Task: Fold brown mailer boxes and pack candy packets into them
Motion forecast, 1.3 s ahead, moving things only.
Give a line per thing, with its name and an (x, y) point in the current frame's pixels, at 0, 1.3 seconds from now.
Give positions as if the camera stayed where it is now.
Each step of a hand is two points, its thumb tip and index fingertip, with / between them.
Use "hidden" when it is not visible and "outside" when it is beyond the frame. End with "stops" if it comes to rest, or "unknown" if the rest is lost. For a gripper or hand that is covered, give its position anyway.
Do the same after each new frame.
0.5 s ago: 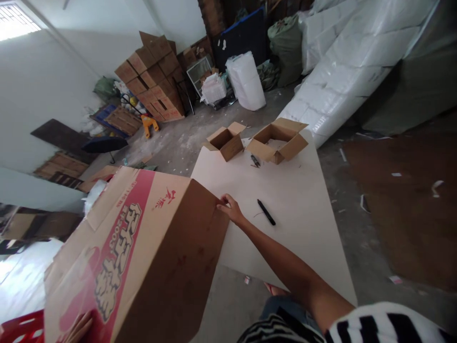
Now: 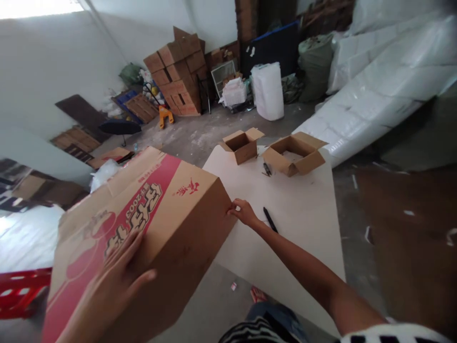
large cardboard carton with red print: (143, 243) (134, 223)
left hand: (152, 265)/(142, 230) (170, 202)/(150, 189)
right hand: (225, 211)/(232, 212) (207, 241)/(210, 243)

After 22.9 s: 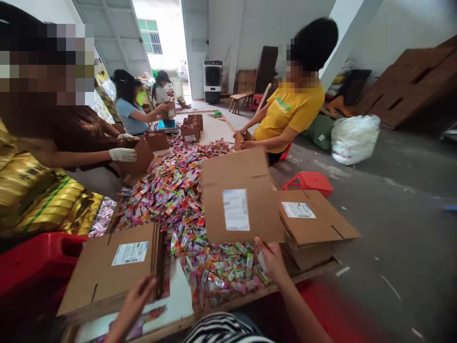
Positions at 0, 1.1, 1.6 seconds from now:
brown mailer box with white label: (240, 198) (189, 291) (197, 298)
left hand: (157, 282)/(158, 277) (152, 271)/(151, 263) (185, 282)/(179, 259)

